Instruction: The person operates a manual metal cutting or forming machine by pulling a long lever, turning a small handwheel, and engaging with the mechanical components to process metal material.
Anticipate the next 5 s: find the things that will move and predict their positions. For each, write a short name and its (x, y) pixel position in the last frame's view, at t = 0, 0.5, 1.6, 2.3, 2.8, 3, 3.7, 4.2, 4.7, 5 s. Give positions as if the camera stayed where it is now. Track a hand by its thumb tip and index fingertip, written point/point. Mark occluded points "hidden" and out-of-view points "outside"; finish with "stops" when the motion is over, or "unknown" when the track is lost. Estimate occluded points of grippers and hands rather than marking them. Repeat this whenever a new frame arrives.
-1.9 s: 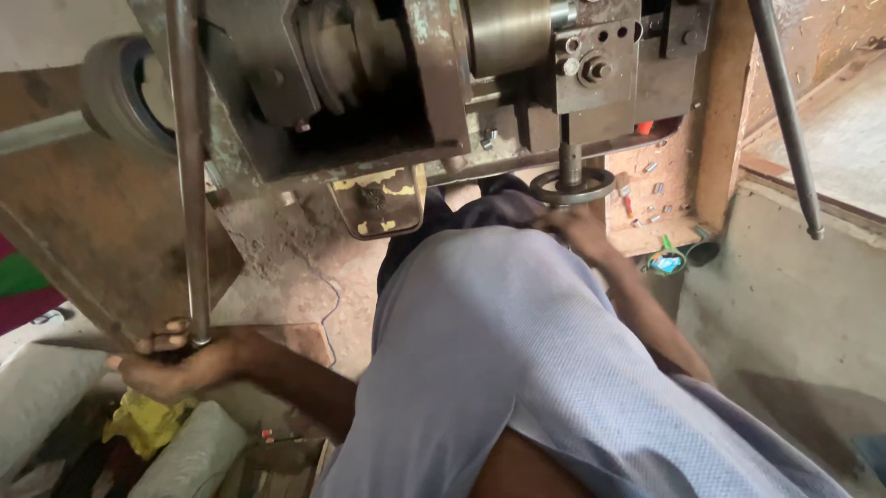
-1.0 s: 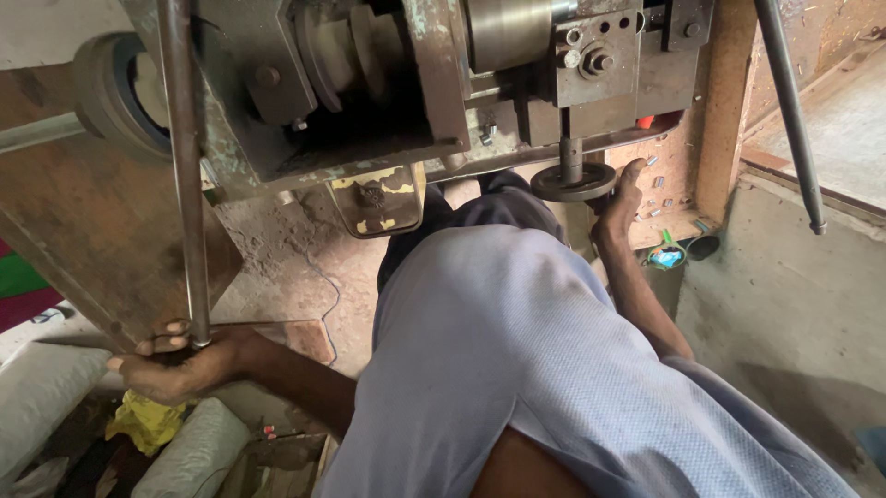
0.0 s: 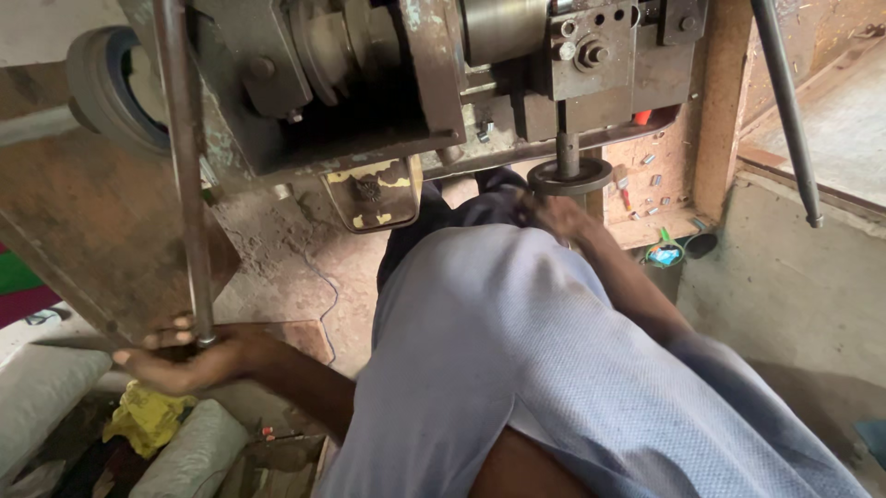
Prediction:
left hand: (171, 326)/(128, 358) (165, 327)/(123, 363) (162, 330)/(119, 360) (162, 324)/(121, 356) (140, 327)/(93, 354) (164, 327)/(121, 366) (167, 330)/(117, 360) (168, 324)/(110, 354) (171, 329)/(129, 364) (180, 324)/(139, 369)
right hand: (534, 198)/(528, 203) (583, 197)/(567, 203) (640, 155)/(588, 168) (551, 220)/(540, 215) (541, 209)/(539, 209) (582, 185)/(577, 173) (644, 159)/(605, 185) (580, 190)/(574, 189) (535, 214)/(528, 214) (556, 185)/(548, 176)

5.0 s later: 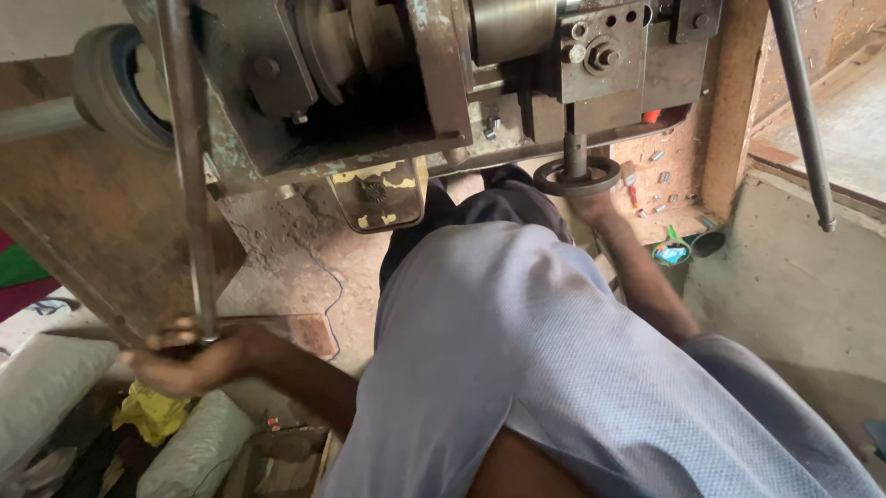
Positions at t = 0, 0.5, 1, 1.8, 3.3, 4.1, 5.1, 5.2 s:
long steel lever: (192, 170) (212, 169) (219, 169) (184, 155) (192, 160) (197, 167) (185, 164) (186, 164)
left hand: (180, 320)/(139, 366) (209, 325)/(172, 359) (218, 327)/(176, 350) (150, 324)/(111, 350) (164, 322)/(121, 341) (177, 329)/(137, 358) (153, 331)/(107, 361) (152, 331)/(105, 361)
right hand: (560, 183)/(552, 174) (529, 203)/(541, 214) (539, 188)/(538, 179) (608, 187)/(597, 167) (598, 176)/(570, 188) (560, 180)/(557, 176) (653, 161)/(604, 182) (653, 159)/(607, 184)

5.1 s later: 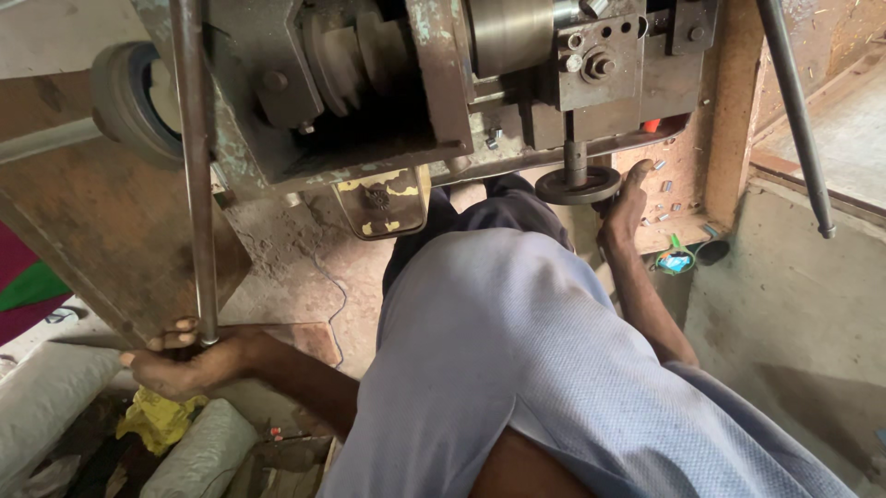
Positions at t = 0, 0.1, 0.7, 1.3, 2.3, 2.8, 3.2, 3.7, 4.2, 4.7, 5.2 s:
left hand: (166, 332)/(122, 361) (164, 333)/(120, 361) (167, 330)/(124, 357) (195, 325)/(157, 360) (162, 335)/(123, 346) (172, 327)/(125, 359) (179, 324)/(139, 354) (177, 326)/(131, 359) (155, 337)/(123, 347) (179, 328)/(131, 360) (175, 327)/(132, 357)
right hand: (651, 165)/(603, 188) (651, 163)/(606, 189) (539, 197)/(536, 182) (569, 188)/(568, 181) (646, 163)/(596, 181) (603, 183)/(577, 192) (597, 205)/(586, 204) (547, 195)/(542, 188) (539, 204)/(540, 208) (644, 162)/(591, 175) (538, 202)/(540, 205)

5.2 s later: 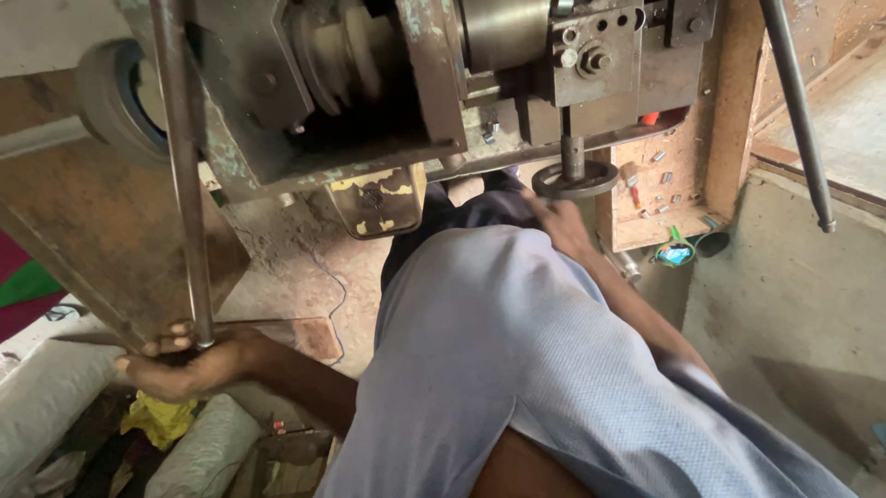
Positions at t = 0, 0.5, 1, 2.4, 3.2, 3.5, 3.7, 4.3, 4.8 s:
left hand: (166, 331)/(123, 362) (192, 330)/(157, 367) (166, 334)/(124, 366) (172, 327)/(120, 355) (173, 330)/(130, 363) (166, 336)/(122, 368) (168, 330)/(126, 365) (154, 341)/(105, 369) (177, 323)/(137, 361)
right hand: (538, 197)/(540, 200) (540, 190)/(545, 188) (595, 204)/(582, 209) (533, 193)/(534, 173) (553, 217)/(546, 217) (546, 194)/(550, 183) (593, 181)/(571, 199) (649, 154)/(605, 177) (603, 189)/(591, 193)

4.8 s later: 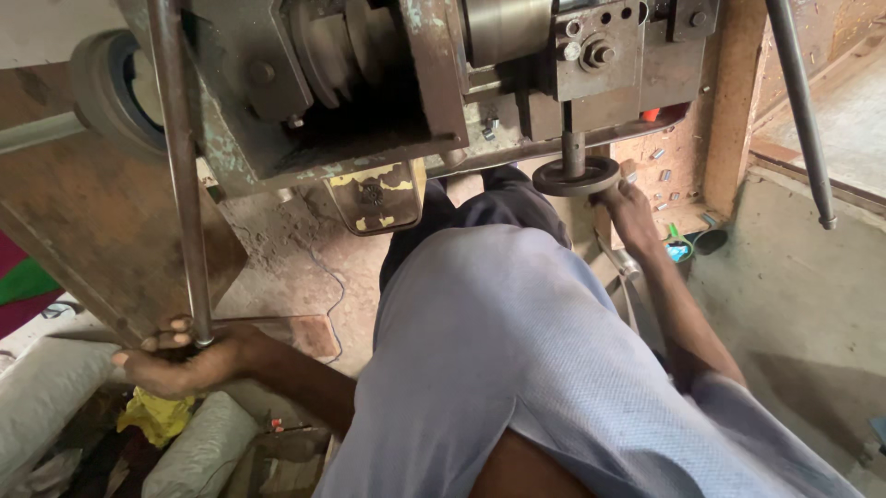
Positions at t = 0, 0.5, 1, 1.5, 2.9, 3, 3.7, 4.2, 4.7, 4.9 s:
long steel lever: (184, 173) (185, 175) (187, 173) (186, 174) (184, 176) (185, 176) (185, 175) (190, 175) (185, 182) (198, 185)
left hand: (176, 322)/(136, 361) (162, 336)/(126, 365) (157, 337)/(157, 347) (153, 334)/(130, 348) (168, 325)/(127, 370) (163, 332)/(116, 362) (161, 335)/(153, 346) (163, 337)/(112, 364) (165, 347)/(118, 360) (187, 335)/(154, 365)
right hand: (606, 186)/(593, 190) (546, 193)/(534, 185) (542, 208)/(543, 206) (650, 159)/(607, 187) (551, 208)/(548, 207) (586, 199)/(577, 204) (649, 157)/(597, 176) (599, 179)/(580, 194) (544, 209)/(544, 222) (563, 179)/(556, 175)

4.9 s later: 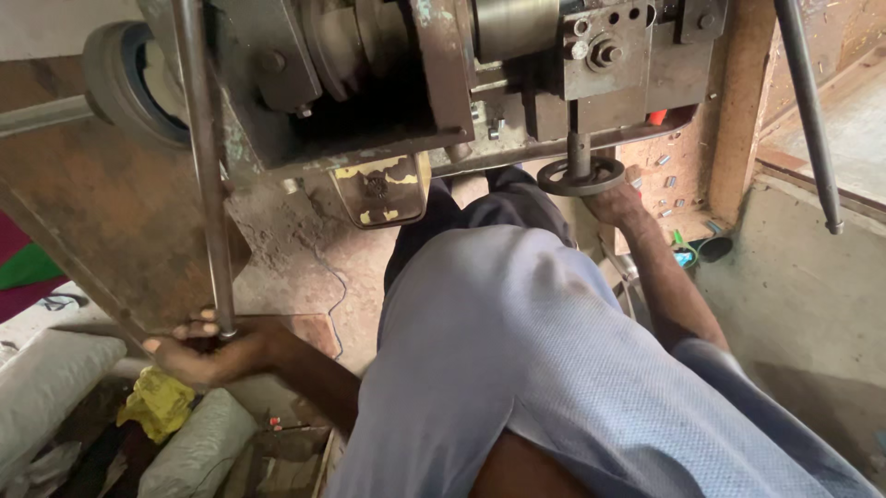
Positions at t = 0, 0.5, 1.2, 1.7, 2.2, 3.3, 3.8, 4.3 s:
long steel lever: (209, 169) (190, 163) (196, 159) (195, 162) (210, 167) (197, 158) stops
left hand: (193, 318)/(159, 346) (120, 358)/(155, 337) (166, 311)/(118, 334) (145, 368)/(125, 333) (193, 319)/(159, 354) (171, 314)/(113, 342) (170, 320)/(117, 345) (175, 311)/(139, 341)
right hand: (570, 179)/(564, 175) (581, 181)/(571, 179) (660, 157)/(602, 168) (539, 183)/(542, 181) (566, 181)/(561, 175) (657, 158)/(604, 172) (632, 170)/(597, 196) (578, 215)/(573, 221)

